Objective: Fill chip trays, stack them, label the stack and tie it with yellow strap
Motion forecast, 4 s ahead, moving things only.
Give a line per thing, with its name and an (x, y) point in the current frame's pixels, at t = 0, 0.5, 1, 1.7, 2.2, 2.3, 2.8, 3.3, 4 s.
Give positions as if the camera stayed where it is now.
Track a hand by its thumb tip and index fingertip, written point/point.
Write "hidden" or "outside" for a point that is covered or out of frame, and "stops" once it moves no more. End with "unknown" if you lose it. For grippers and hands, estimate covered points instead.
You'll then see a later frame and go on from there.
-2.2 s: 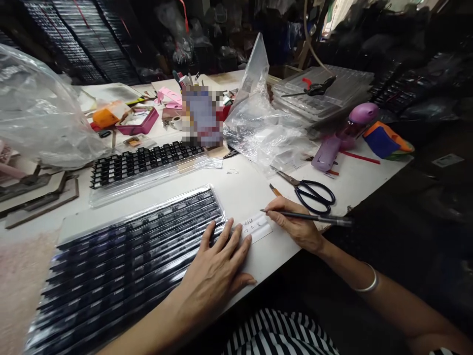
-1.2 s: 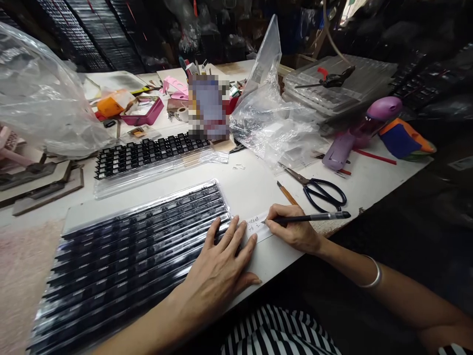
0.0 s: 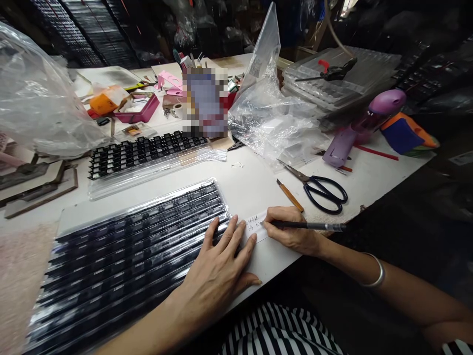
black pen: (305, 225) (303, 227) (304, 226) (262, 195) stops
black-handled scissors: (314, 187) (314, 187) (314, 187) (314, 181) (324, 192) (346, 202) (414, 310) (397, 280) (395, 277)
handwritten white paper label: (255, 226) (255, 225) (255, 226) (260, 227) (266, 234) (277, 239) (313, 220) stops
left hand: (260, 277)/(257, 236) (260, 277)/(257, 236) (259, 277)/(256, 236) (262, 280)/(258, 238) (271, 296)/(264, 244) (280, 307)/(273, 253) (322, 272)/(312, 231) stops
right hand: (266, 222)/(274, 232) (267, 222)/(275, 233) (267, 225)/(276, 234) (305, 193)/(307, 193) (341, 206)/(324, 184) (352, 219)/(342, 192) (435, 329)/(361, 278) (394, 288)/(343, 256) (382, 281)/(343, 256)

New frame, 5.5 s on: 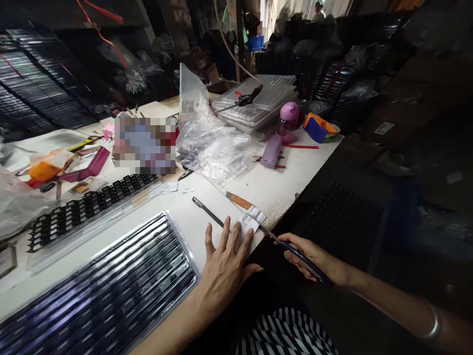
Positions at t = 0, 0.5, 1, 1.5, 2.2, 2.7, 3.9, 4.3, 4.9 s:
black-handled scissors: (290, 249) (287, 243) (292, 236) (259, 201) (314, 263) (295, 251) stops
orange utility knife: (239, 200) (239, 200) (239, 200) (222, 182) stops
small white paper scrap: (258, 214) (258, 214) (251, 213) (236, 185) (256, 183) stops
left hand: (261, 264)/(253, 232) (268, 275)/(256, 237) (263, 275)/(247, 240) (255, 270)/(246, 236) (266, 261)/(255, 227) stops
right hand: (285, 250)/(276, 246) (281, 248)/(276, 246) (292, 247)/(286, 236) (256, 208)/(257, 203) (319, 275)/(296, 255) (296, 261)/(279, 248) (293, 258)/(279, 247) stops

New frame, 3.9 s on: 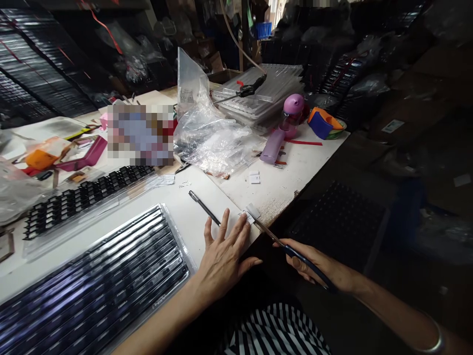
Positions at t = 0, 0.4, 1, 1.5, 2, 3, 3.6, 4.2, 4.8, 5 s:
black-handled scissors: (288, 250) (289, 250) (287, 249) (286, 246) (283, 244) (255, 198) (275, 201) (260, 202) (252, 195) (255, 197)
handwritten white paper label: (246, 216) (246, 215) (245, 217) (245, 219) (245, 218) (242, 225) stops
small white paper scrap: hidden (253, 211) (253, 211) (253, 211) (253, 211) hidden hidden (228, 192) (225, 183) (223, 182)
right hand: (287, 258)/(274, 245) (285, 258)/(272, 245) (285, 255)/(275, 247) (281, 251)/(272, 244) (274, 244)/(269, 245) (255, 203)/(247, 191) (276, 206)/(269, 192) (261, 207)/(251, 193) (252, 201)/(247, 187) (256, 202)/(251, 187)

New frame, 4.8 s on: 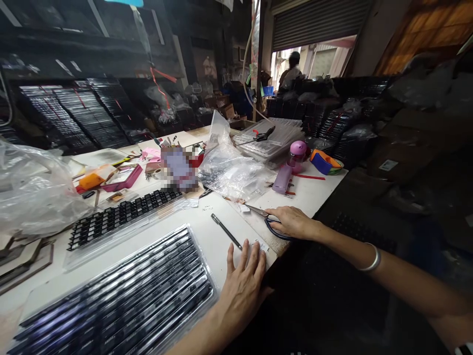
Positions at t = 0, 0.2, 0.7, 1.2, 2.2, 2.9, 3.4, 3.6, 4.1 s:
black-handled scissors: (271, 219) (273, 220) (268, 218) (280, 213) stops
handwritten white paper label: (264, 246) (264, 246) (264, 246) (270, 268) outside outside (208, 276) (202, 277) (222, 241)
right hand: (271, 224)/(265, 212) (275, 224)/(269, 211) (269, 224)/(262, 212) (281, 215)/(276, 208) (174, 346)/outside (191, 349)/(184, 353) (211, 269)/(212, 267) (208, 272)/(207, 265) (222, 244)/(227, 242)

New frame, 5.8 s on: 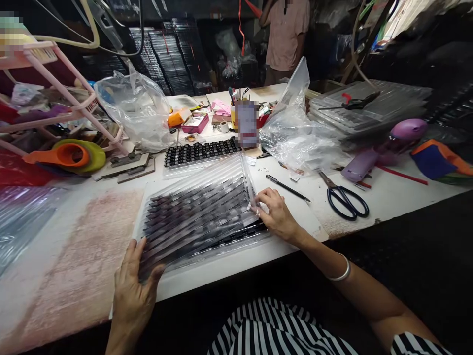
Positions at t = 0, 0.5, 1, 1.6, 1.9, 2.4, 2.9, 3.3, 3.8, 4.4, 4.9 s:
handwritten white paper label: (250, 213) (253, 239) (261, 220) (244, 204) stops
clear ribbed plastic tray lid: (198, 213) (203, 218) (202, 217) (196, 212) (195, 212) (205, 218) (212, 218) (205, 220) (210, 222) stops
left hand: (160, 261)/(144, 237) (165, 261)/(148, 237) (163, 262)/(148, 238) (157, 262)/(143, 239) (156, 263)/(143, 240) (167, 264)/(151, 239) (167, 222)/(160, 210) (148, 225)/(148, 212) (149, 228)/(152, 214) (214, 214)/(209, 194) (156, 227)/(150, 213)
right hand: (255, 206)/(253, 207) (266, 247)/(260, 242) (259, 236)/(257, 236) (252, 198)/(245, 203) (248, 212)/(245, 208) (264, 204)/(255, 197) (257, 190)/(251, 182) (249, 193)/(243, 183) (250, 193)/(242, 184) (254, 188)/(248, 178) (252, 190)/(247, 181)

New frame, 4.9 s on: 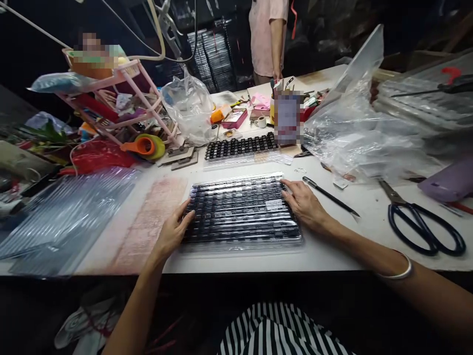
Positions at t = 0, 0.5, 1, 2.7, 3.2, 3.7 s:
handwritten white paper label: (274, 205) hidden hidden (358, 311) outside hidden
stack of black chip trays: (239, 213) (239, 213) (239, 213) (306, 291) outside outside
clear ribbed plastic tray lid: (239, 211) (239, 211) (239, 211) (298, 277) (417, 326) outside
left hand: (194, 210)/(191, 198) (205, 218)/(201, 201) (241, 217)/(231, 189) (249, 213)/(254, 200) unknown
right hand: (284, 191)/(280, 180) (279, 197)/(272, 187) (248, 213)/(249, 188) (391, 329)/(393, 292) outside outside

